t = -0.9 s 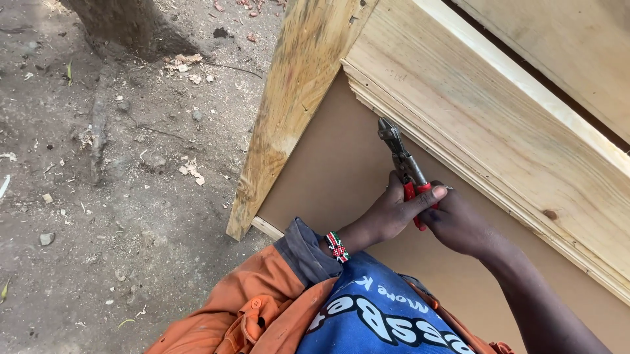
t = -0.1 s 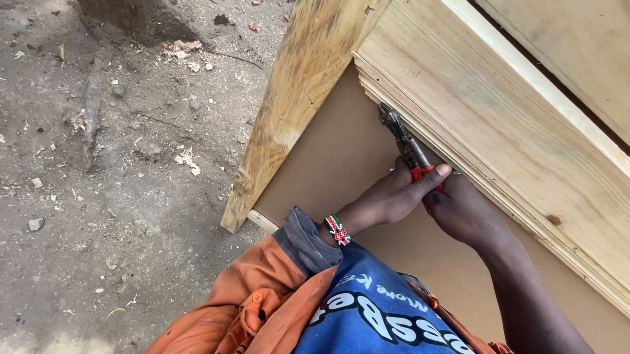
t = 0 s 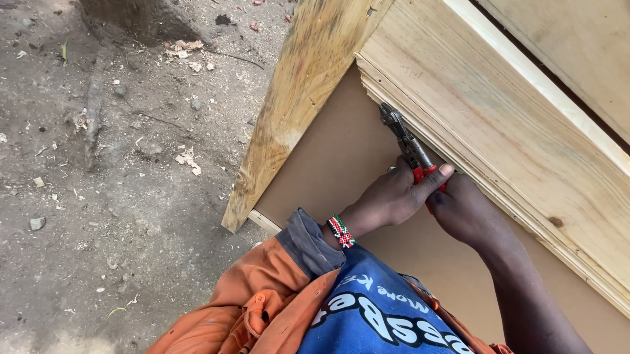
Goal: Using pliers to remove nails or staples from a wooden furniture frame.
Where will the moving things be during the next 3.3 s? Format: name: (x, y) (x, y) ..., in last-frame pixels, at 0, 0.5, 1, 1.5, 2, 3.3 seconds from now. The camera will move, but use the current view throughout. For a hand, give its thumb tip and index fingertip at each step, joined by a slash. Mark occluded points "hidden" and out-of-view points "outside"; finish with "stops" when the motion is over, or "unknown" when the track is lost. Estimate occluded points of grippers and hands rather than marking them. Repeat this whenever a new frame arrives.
red-handled pliers: (413, 152) (415, 149) (410, 146) (416, 144) (370, 206) (433, 341)
left hand: (457, 164)/(417, 171) (447, 161)/(415, 177) (456, 164)/(421, 174) (459, 162)/(422, 169) (407, 224)/(392, 226) (401, 312)/(399, 298)
right hand: (433, 190)/(426, 207) (428, 185)/(420, 202) (415, 177)/(410, 186) (408, 189)/(402, 198) (373, 243)/(370, 242) outside

